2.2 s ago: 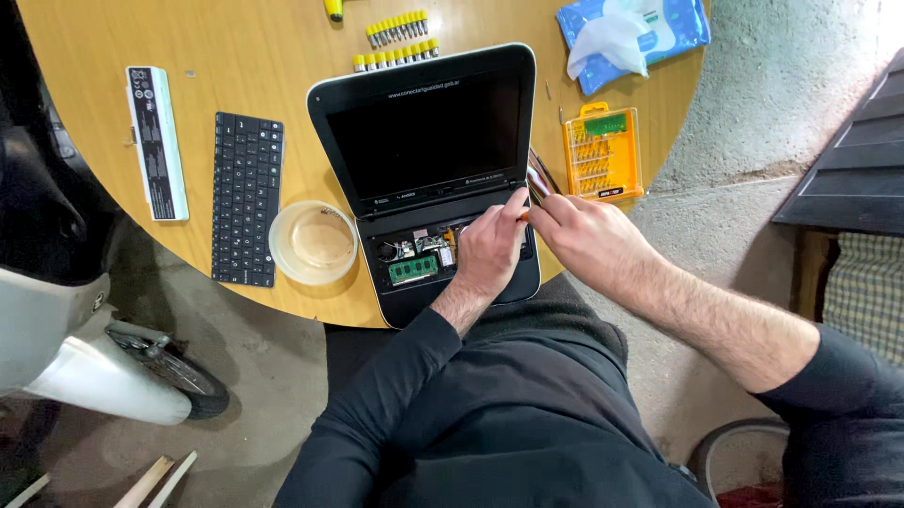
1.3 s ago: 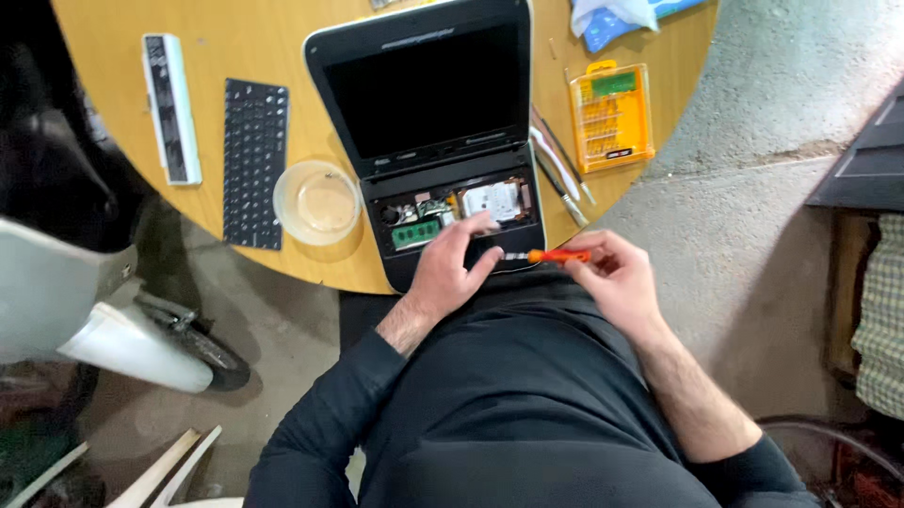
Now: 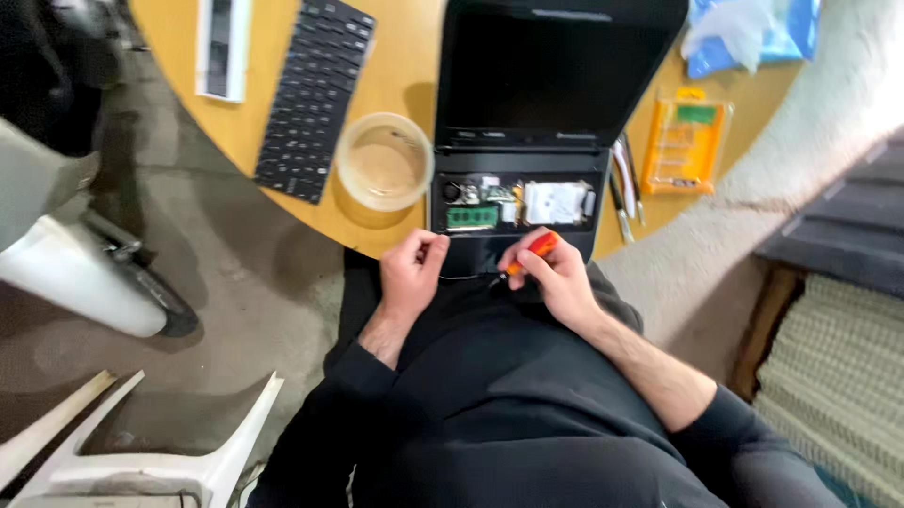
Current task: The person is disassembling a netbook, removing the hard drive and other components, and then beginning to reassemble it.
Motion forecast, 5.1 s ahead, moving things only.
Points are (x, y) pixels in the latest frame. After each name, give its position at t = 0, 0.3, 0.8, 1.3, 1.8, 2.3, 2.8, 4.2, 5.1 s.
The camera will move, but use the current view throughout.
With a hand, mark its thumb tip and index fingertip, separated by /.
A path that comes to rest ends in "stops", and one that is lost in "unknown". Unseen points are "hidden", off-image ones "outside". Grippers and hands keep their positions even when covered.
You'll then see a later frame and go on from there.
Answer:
red and orange screwdriver: (528, 255) (516, 245) (476, 171) (435, 186) (430, 186) (426, 186) (426, 186) (623, 241) (635, 246)
round translucent plastic container: (384, 161) (384, 161) (385, 166) (395, 181) (398, 180) (399, 179) (400, 181) (383, 177) (383, 177)
left hand: (442, 237)/(442, 247) (445, 244)/(433, 259) (433, 190)/(339, 126) (435, 204)/(351, 141) (432, 208)/(353, 142) (431, 209)/(355, 143) (431, 207)/(355, 145) (602, 248)/(579, 245) (607, 256)/(594, 223)
right hand: (521, 252)/(516, 255) (504, 251)/(497, 248) (466, 177)/(472, 163) (425, 191)/(419, 177) (421, 187)/(414, 175) (419, 187)/(411, 174) (419, 191)/(410, 178) (616, 238)/(622, 235) (625, 242)/(634, 242)

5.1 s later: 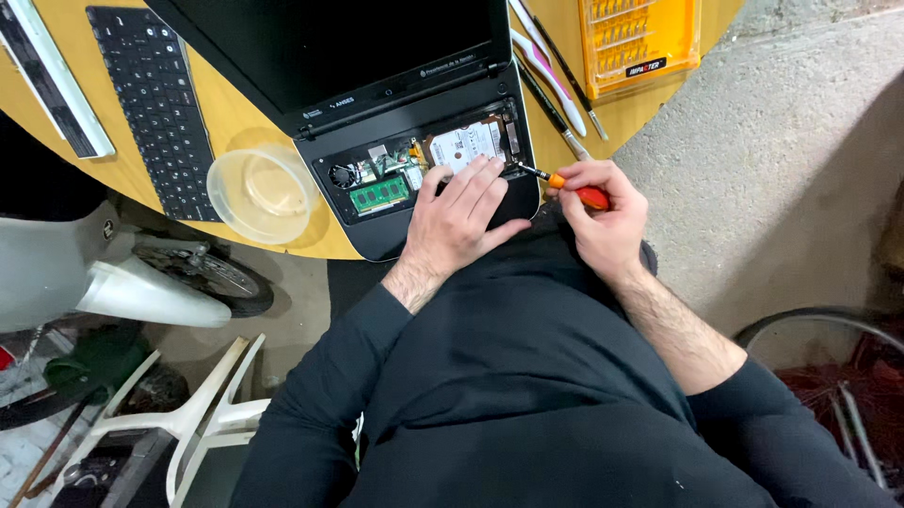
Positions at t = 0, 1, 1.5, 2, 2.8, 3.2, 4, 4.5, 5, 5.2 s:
red and orange screwdriver: (573, 189) (564, 191) (562, 192) (576, 193) (551, 211) (544, 201) (567, 181) (565, 179) (559, 182) (555, 184)
left hand: (530, 216)/(503, 181) (526, 207)/(508, 161) stops
right hand: (561, 187)/(570, 186) (554, 185)/(557, 186) (551, 186)/(552, 188) (556, 192)/(575, 185) (516, 190)/(533, 187) (517, 176)/(538, 182) (528, 166)/(552, 167) (526, 164)/(552, 166) (523, 163)/(547, 166) (519, 165)/(543, 166)

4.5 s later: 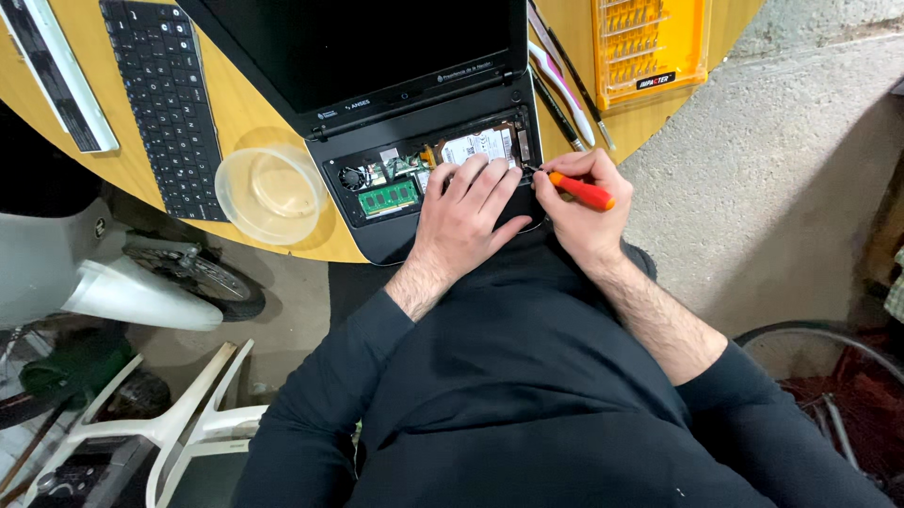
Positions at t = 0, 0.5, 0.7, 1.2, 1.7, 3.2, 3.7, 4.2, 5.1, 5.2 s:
red and orange screwdriver: (573, 186) (569, 188) (565, 191) (561, 191) (574, 184) (527, 178) (532, 180) (525, 179) stops
left hand: (531, 216)/(517, 170) (533, 213)/(522, 168) (533, 211)/(522, 166) (533, 210)/(522, 166) (531, 220)/(521, 169) (528, 227)/(513, 170) (527, 230)/(513, 171) (530, 229)/(509, 174) (543, 176)/(526, 126) (542, 180)/(532, 147)
right hand: (536, 171)/(561, 173) (533, 169)/(557, 173) (530, 171)/(553, 172) (529, 173)/(546, 170) (553, 181)/(574, 169) (537, 189)/(554, 198) (534, 188)/(551, 178) (526, 188)/(553, 190) (535, 193)/(546, 171) (541, 193)/(545, 182)

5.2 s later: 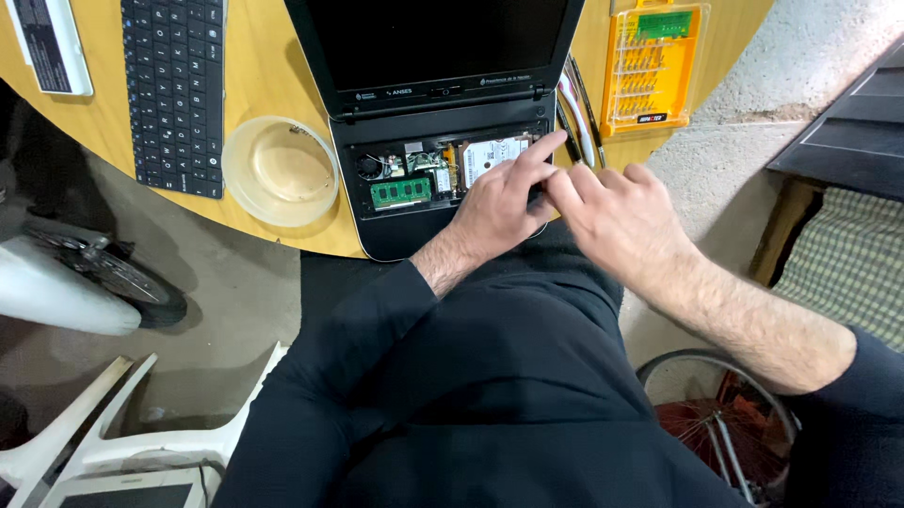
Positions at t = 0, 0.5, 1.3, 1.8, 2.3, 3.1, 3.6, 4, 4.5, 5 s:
red and orange screwdriver: (548, 186) (551, 183) (544, 179) (549, 184) (548, 180) (487, 225) (358, 200) (325, 202) (324, 201) (345, 190)
left hand: (560, 190)/(564, 157) (557, 188)/(563, 138) (557, 183)/(558, 139) (554, 187)/(568, 139) (550, 190)/(564, 139) (377, 259)/(354, 269) (347, 203)/(218, 157) (344, 195)/(210, 163) (336, 193)/(217, 161) (349, 201)/(227, 160)
right hand: (565, 200)/(570, 191) (554, 193)/(575, 193) (567, 188)/(572, 193) (566, 190)/(578, 192) (562, 191)/(572, 193) (486, 236)/(483, 215) (355, 209)/(350, 192) (331, 207)/(320, 200) (327, 206)/(320, 198) (336, 198)/(335, 186)

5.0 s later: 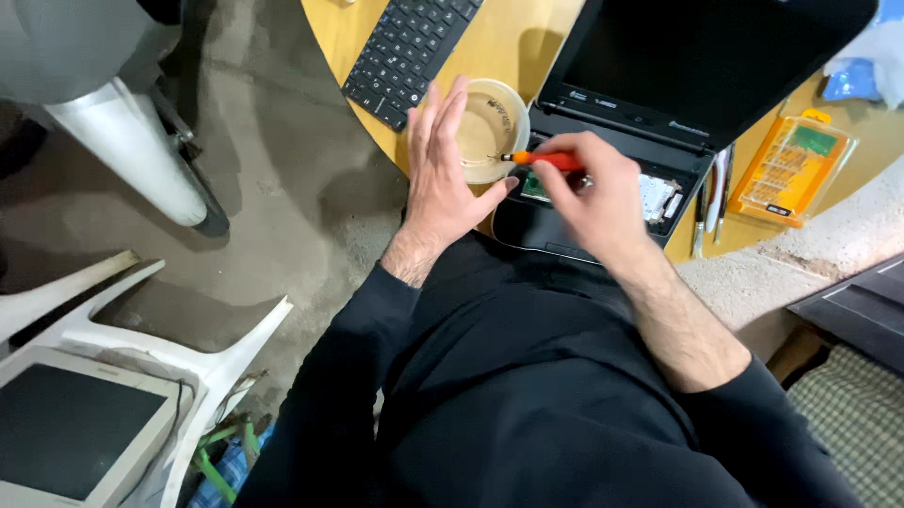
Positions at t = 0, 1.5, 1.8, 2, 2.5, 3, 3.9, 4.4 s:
red and orange screwdriver: (548, 159) (668, 192) (671, 197) (669, 202) (669, 201) (669, 201) (682, 202) (678, 186)
left hand: (517, 174)/(462, 96) (613, 214)/(619, 183) (623, 186)/(628, 148) (624, 188)/(635, 149) (623, 184)/(637, 151) (625, 185)/(639, 153) (626, 188)/(631, 161) (612, 218)/(624, 185)
right hand: (537, 163)/(540, 153) (669, 189)/(669, 183) (675, 193)/(673, 187) (675, 197)/(672, 192) (674, 197)/(673, 192) (673, 198)/(673, 193) (685, 199)/(685, 193) (672, 185)/(672, 174)

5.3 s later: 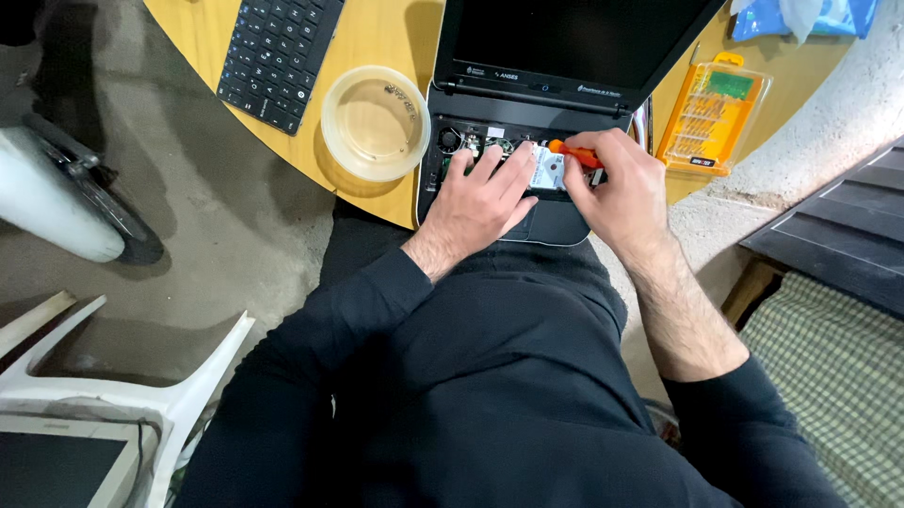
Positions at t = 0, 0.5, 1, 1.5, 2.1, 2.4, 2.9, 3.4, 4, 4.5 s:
red and orange screwdriver: (572, 151) (571, 150) (560, 149) (548, 145) (543, 144) (540, 137) (536, 139) (535, 144) hidden hidden
left hand: (533, 193)/(535, 154) (533, 192)/(535, 154) (533, 191)/(535, 153) (533, 189)/(532, 153) (535, 190)/(533, 153) (535, 190)/(532, 147) (543, 140)/(535, 104) (552, 148)/(536, 97) (544, 148)/(539, 103) (540, 146)/(534, 105)
right hand: (569, 153)/(565, 142) (568, 152)/(565, 141) (561, 152)/(559, 143) (554, 154)/(561, 144) (539, 152)/(559, 133) (551, 138)/(564, 129) (546, 140)/(557, 125) (542, 150)/(560, 146) (541, 148)/(561, 147) (540, 145)/(551, 135)

